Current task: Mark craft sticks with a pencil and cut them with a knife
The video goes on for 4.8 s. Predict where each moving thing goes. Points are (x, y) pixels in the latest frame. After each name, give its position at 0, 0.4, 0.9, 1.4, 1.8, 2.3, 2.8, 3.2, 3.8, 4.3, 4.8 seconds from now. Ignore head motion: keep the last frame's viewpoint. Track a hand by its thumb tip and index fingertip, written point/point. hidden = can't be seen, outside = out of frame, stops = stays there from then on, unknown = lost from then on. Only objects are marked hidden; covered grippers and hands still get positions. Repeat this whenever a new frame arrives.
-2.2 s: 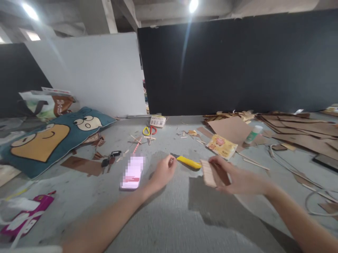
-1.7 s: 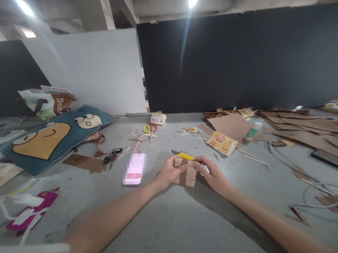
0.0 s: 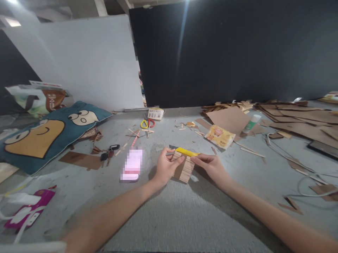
bundle of craft sticks with brown paper band: (183, 169) (183, 170) (184, 173) (184, 175) (184, 173) (183, 170) (186, 173) (187, 173) (186, 180) (186, 173) (188, 159)
left hand: (186, 157)/(173, 154) (187, 158)/(174, 155) (189, 161)/(177, 155) (191, 164)/(179, 157) (190, 161)/(178, 155) (187, 157)/(176, 152) (188, 160)/(185, 159) (187, 160)/(187, 161) (188, 158)/(187, 163) (182, 156)/(182, 156) (183, 154)/(187, 160)
right hand: (191, 157)/(189, 163) (192, 159)/(191, 165) (197, 164)/(198, 173) (198, 167)/(201, 175) (197, 162)/(201, 171) (196, 162)/(195, 168) (194, 163)/(195, 168) (197, 161)/(199, 172) (188, 164)/(187, 162) (188, 170)/(186, 165) (196, 168)/(188, 170)

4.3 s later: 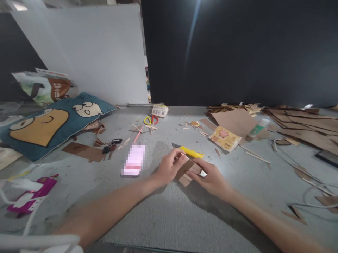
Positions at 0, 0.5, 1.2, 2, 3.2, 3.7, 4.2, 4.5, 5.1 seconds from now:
bundle of craft sticks with brown paper band: (187, 171) (190, 158) (191, 162) (189, 170) (183, 161) (176, 152) (175, 152) (174, 151) (177, 155)
left hand: (185, 155)/(185, 154) (186, 153)/(189, 159) (187, 157)/(188, 160) (188, 153)/(185, 162) (178, 146)/(176, 155) (172, 141)/(173, 147) unknown
right hand: (189, 169)/(188, 164) (198, 167)/(189, 169) (193, 159)/(195, 159) (187, 166)/(187, 170) (176, 190)/(177, 193) (181, 183)/(180, 188) (183, 182)/(178, 188) (183, 181)/(178, 186) (184, 184)/(180, 187)

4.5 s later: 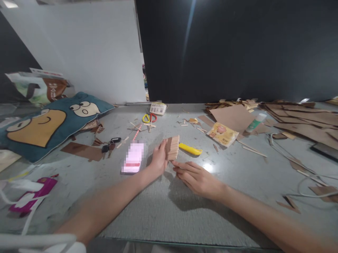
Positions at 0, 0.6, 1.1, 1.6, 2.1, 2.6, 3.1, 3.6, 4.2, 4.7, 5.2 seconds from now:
bundle of craft sticks with brown paper band: (172, 148) (175, 152) (178, 153) (178, 153) (179, 153) (183, 149) (182, 164) (183, 165) (182, 163) (181, 172) (176, 176)
left hand: (166, 138)/(168, 143) (168, 139)/(170, 145) (169, 139)/(170, 149) (168, 140)/(169, 150) (168, 140)/(170, 150) (174, 144)/(173, 147) (180, 148)/(182, 155) (191, 167)/(190, 160) (189, 163)/(186, 155) (188, 162)/(190, 159) (185, 160)/(186, 164)
right hand: (182, 177)/(177, 182) (183, 179)/(179, 183) (183, 168)/(186, 176) (179, 167)/(186, 175) (179, 167)/(187, 174) (196, 148)/(194, 155) (194, 156)/(200, 165) (192, 158)/(200, 165) (193, 156)/(198, 164) (187, 163)/(196, 169) (187, 166)/(190, 166)

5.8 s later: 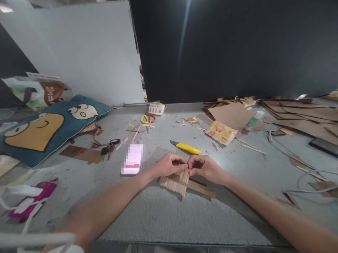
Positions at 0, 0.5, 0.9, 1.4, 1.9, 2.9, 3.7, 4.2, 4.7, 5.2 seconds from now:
bundle of craft sticks with brown paper band: (176, 181) (175, 182) (176, 181) (181, 177) (180, 177) (180, 177) (180, 178) (181, 177) (180, 177) (183, 173)
left hand: (188, 168)/(188, 169) (187, 173)/(189, 172) (190, 172)/(189, 173) (189, 163)/(185, 162) (188, 162)/(188, 163) (188, 162)/(188, 164) (188, 163)/(188, 161) (189, 162)/(188, 158) (187, 162)/(188, 157) (187, 156)/(186, 150)
right hand: (186, 175)/(191, 170) (186, 174)/(191, 171) (186, 170)/(192, 168) (194, 160)/(190, 160) (190, 164)/(187, 162) (191, 169)/(191, 169) (187, 166)/(189, 170) (188, 164)/(192, 172) (188, 163)/(193, 171) (201, 146)/(203, 154)

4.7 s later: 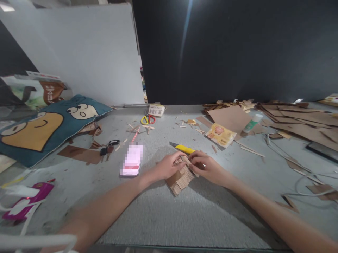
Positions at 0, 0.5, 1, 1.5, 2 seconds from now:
bundle of craft sticks with brown paper band: (180, 179) (183, 175) (208, 170) (229, 167) (258, 162)
small bunch of wooden craft sticks: hidden (201, 146) (236, 127) (236, 127) (213, 141)
left hand: (187, 163)/(188, 159) (187, 158)/(186, 152) (211, 153)/(210, 151) unknown
right hand: (188, 165)/(193, 173) (201, 148)/(203, 156) (234, 129)/(232, 135) (235, 129)/(232, 135) (211, 140)/(214, 151)

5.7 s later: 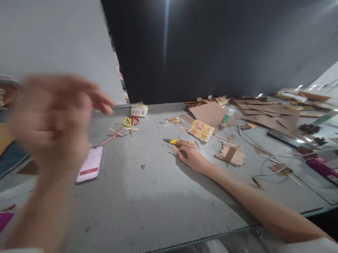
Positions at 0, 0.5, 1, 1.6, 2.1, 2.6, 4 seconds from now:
small bunch of wooden craft sticks: (175, 149) (171, 150) (166, 156) (162, 156) (162, 159) stops
single wooden craft stick: hidden hidden hidden (162, 162) (157, 163) (155, 160) (151, 152)
right hand: (178, 152)/(178, 156) (179, 152)/(178, 155) (169, 160)/(171, 163) (169, 159)/(166, 154) (172, 154)/(168, 148) (179, 145)/(178, 142) (180, 147)/(176, 141)

